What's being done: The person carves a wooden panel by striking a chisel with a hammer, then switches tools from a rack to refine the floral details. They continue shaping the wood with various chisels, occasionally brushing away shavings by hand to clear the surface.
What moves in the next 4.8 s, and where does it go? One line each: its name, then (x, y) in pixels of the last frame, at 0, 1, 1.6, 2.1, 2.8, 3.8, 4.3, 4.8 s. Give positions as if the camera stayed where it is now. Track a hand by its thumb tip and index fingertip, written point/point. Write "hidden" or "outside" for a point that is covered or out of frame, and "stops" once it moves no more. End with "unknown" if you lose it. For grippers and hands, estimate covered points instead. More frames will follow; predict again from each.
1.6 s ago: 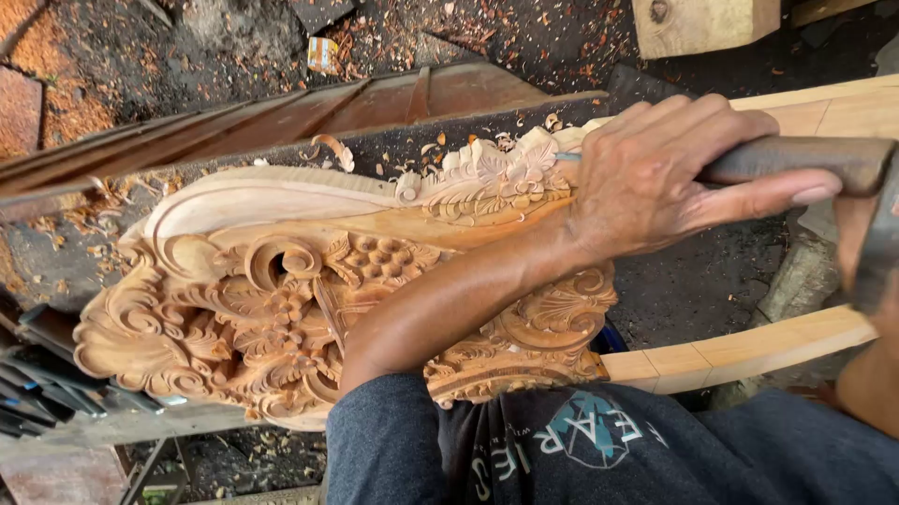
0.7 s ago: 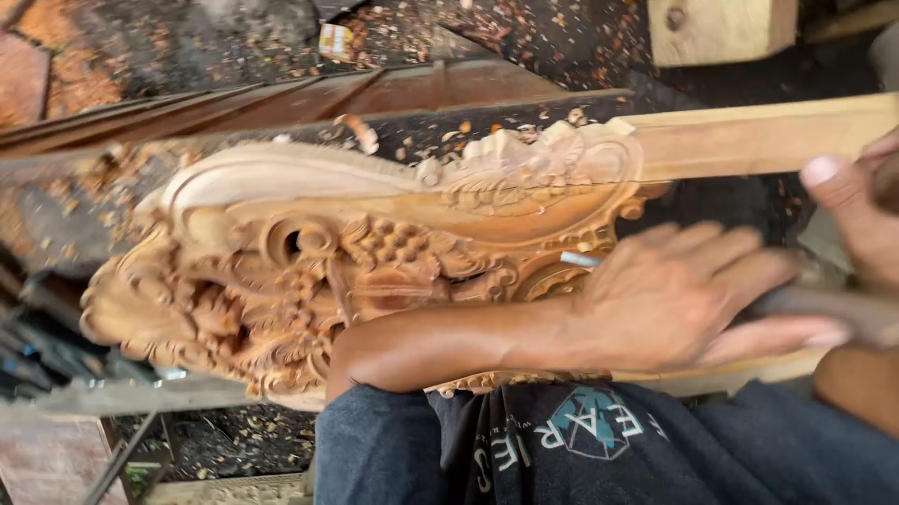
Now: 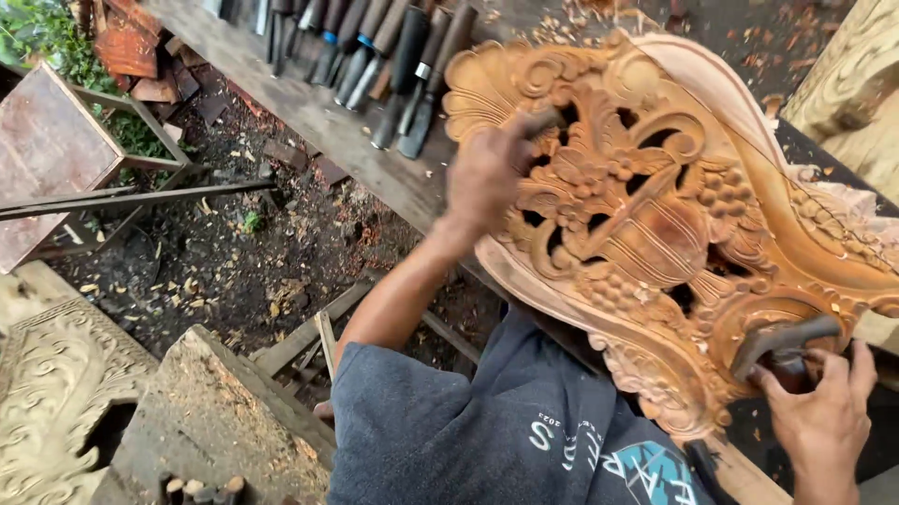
claw hammer with wooden handle: (789, 359) (738, 340) (812, 390) (850, 433) (867, 426) outside outside outside
narrow chisel with brown handle: (531, 126) outside hidden hidden hidden hidden hidden hidden
left hand: (524, 144)/(539, 122) (332, 31)/(324, 24) (277, 11)/(272, 5) outside outside (870, 276)/(894, 264) outside outside
right hand: (757, 371)/(812, 370) (698, 348)/(745, 339) (776, 399)/(822, 395) (809, 430)/(874, 425) (840, 412)/(874, 404) outside outside outside

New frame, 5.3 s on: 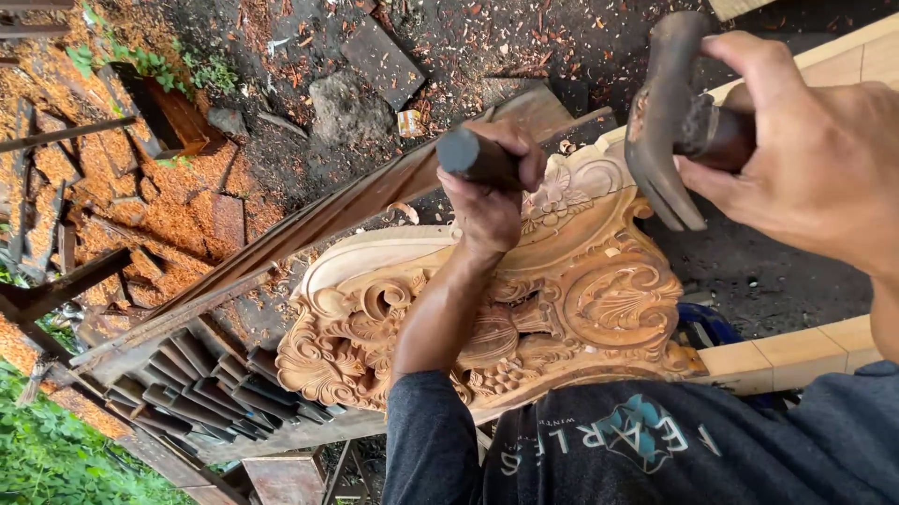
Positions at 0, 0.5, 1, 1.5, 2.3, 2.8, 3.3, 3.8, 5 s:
claw hammer with wooden handle: (719, 136) (708, 161) (659, 196) (616, 203) (602, 199) (716, 173) (604, 193) (660, 172) (590, 186)
chisel with dark faceted handle: (485, 161) (493, 167) (489, 190) (484, 192) (496, 194) (505, 196) (507, 202) (508, 208) (485, 189)
left hand: (448, 186)/(519, 152) (462, 202)/(514, 147) (485, 211)/(506, 150) (469, 214)/(499, 155) (440, 207)/(484, 153) (469, 204)/(550, 185) (495, 191)/(555, 169) (525, 193)/(543, 164) (452, 198)/(522, 164)
right hand: (682, 163)/(720, 45) (677, 192)/(707, 50) (653, 228)/(613, 46) (637, 186)/(531, 130) (642, 174)/(524, 137) (697, 208)/(641, 82) (630, 198)/(526, 122) (707, 198)/(578, 69) (661, 206)/(512, 104)

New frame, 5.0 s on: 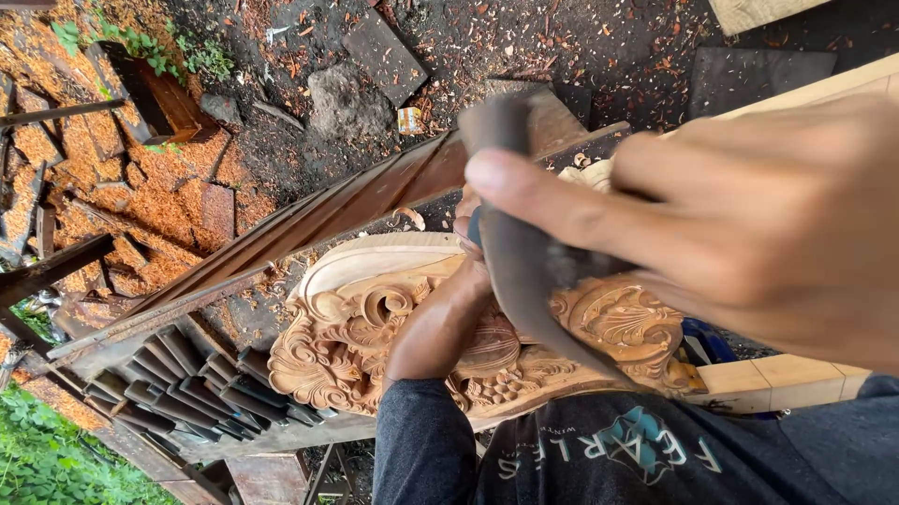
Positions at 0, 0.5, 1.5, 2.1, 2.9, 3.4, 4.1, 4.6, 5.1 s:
claw hammer with wooden handle: (576, 255) (573, 245) (645, 267) (647, 282) (642, 251) (585, 232) (651, 281) (773, 285) (741, 222)
chisel with dark faceted handle: (476, 227) (491, 229) (523, 234) (506, 232) (486, 218) (476, 224) (533, 217) (572, 242) (523, 179)
left hand: (443, 239)/(513, 201) (420, 204)/(493, 181) (492, 231)/(576, 218) (477, 217)/(567, 216) (460, 246)/(506, 185) (424, 250)/(483, 192) (526, 179)/(572, 179) (569, 193)/(576, 238) (488, 194)/(558, 212)
right hand: (644, 267)/(500, 187) (610, 266)/(504, 185) (642, 295)/(549, 192) (672, 313)/(555, 208) (657, 273)/(556, 170) (634, 235)/(532, 197) (671, 335)/(596, 230) (683, 313)/(620, 232) (697, 307)/(695, 219)

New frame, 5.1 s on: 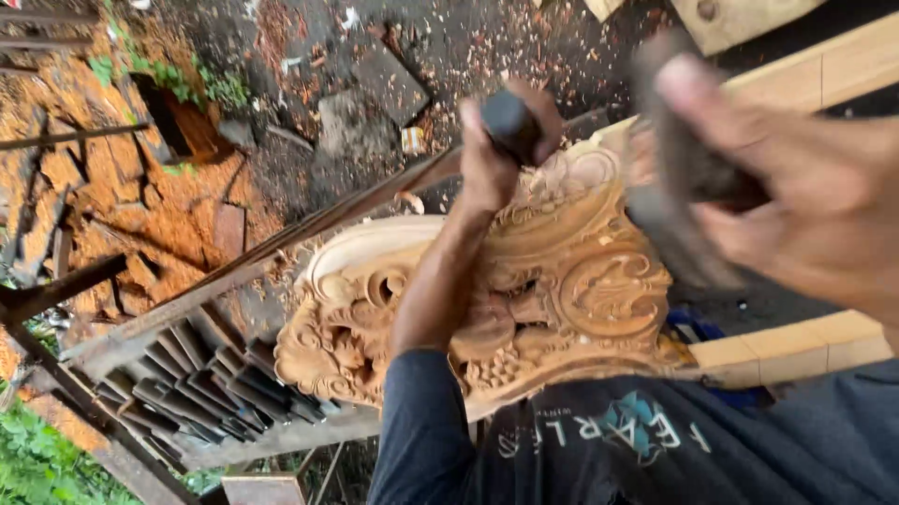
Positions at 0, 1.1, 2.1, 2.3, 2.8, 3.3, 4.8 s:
claw hammer with wooden handle: (716, 175) (649, 294) (649, 294) hidden hidden hidden (376, 288)
chisel with dark faceted handle: (511, 126) (393, 369) (395, 424) (374, 448) (323, 451) (252, 400) hidden
left hand: (479, 134)/(545, 163) (416, 372)/(388, 359) (405, 429)/(386, 413) (385, 451)/(369, 436) (331, 454)/(317, 443) (267, 396)/(241, 403) (300, 417)/(294, 424)
right hand: (672, 227)/(652, 104) outside outside outside outside outside (418, 326)/(396, 304)

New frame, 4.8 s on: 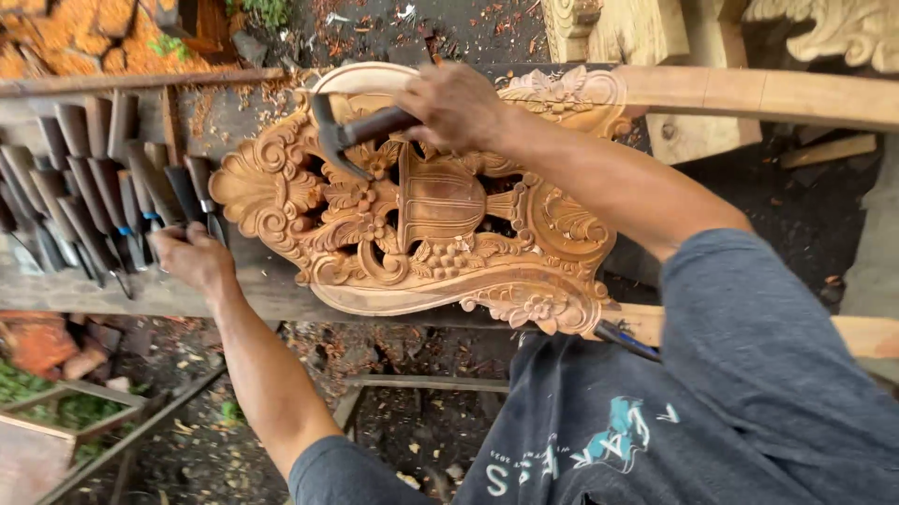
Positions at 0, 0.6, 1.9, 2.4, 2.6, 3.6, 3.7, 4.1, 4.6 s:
wide gouge chisel: (162, 196) (283, 295) (560, 181) (555, 183) (555, 183) (564, 174) (554, 175) (554, 177) (561, 173)
left hand: (194, 232)/(184, 232) (321, 284)/(304, 285) (577, 182)/(568, 169) (575, 183)/(560, 183) (573, 182)/(560, 182) (581, 176)/(567, 174) stops
right hand: (410, 134)/(407, 100) (551, 149)/(531, 66) (589, 188)/(578, 172) (588, 193)/(579, 181) (586, 196)/(576, 182) (599, 188)/(591, 174) (593, 187)/(585, 173) (591, 191)/(580, 176) (597, 190)/(592, 176)

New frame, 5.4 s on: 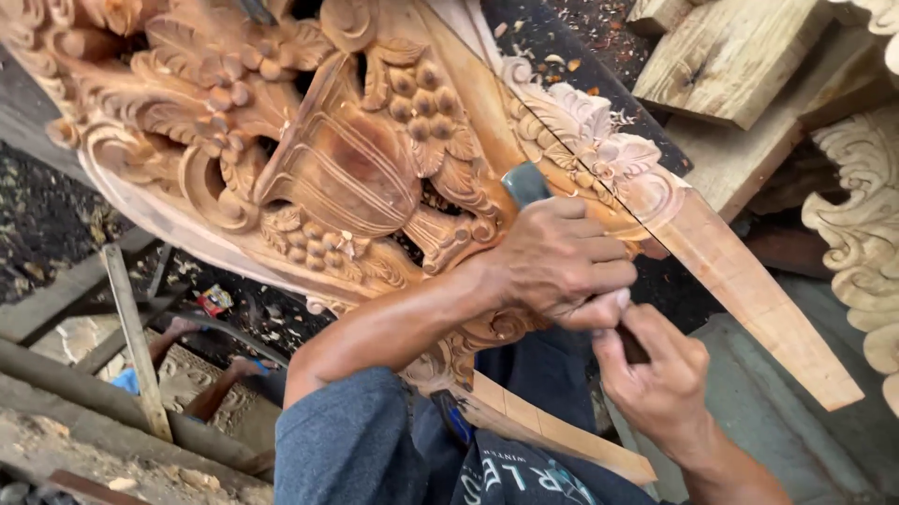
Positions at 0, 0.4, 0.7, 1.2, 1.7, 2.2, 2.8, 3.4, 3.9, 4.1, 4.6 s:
wide gouge chisel: (582, 267) (580, 274) (580, 260) (559, 254) (635, 295) (589, 293) (587, 314) (587, 298) (592, 313) (615, 313) (638, 344)
left hand: (630, 309)/(602, 290) (622, 314)/(597, 295) (622, 306)/(602, 286) (634, 308)/(603, 292) (675, 328)/(665, 299) (634, 319)/(609, 304) (641, 340)/(611, 322) (644, 340)/(613, 325) (644, 342)/(615, 322) (660, 353)/(632, 329) (669, 381)/(654, 345)
right hand: (609, 332)/(622, 316) (607, 341)/(617, 327) (599, 329)/(613, 311) (604, 324)/(616, 312) (671, 336)/(674, 325) (624, 344)/(632, 328) (622, 350)/(631, 349) (626, 362)/(634, 353) (622, 356)/(637, 351) (641, 353)/(654, 351) (665, 371)/(673, 357)

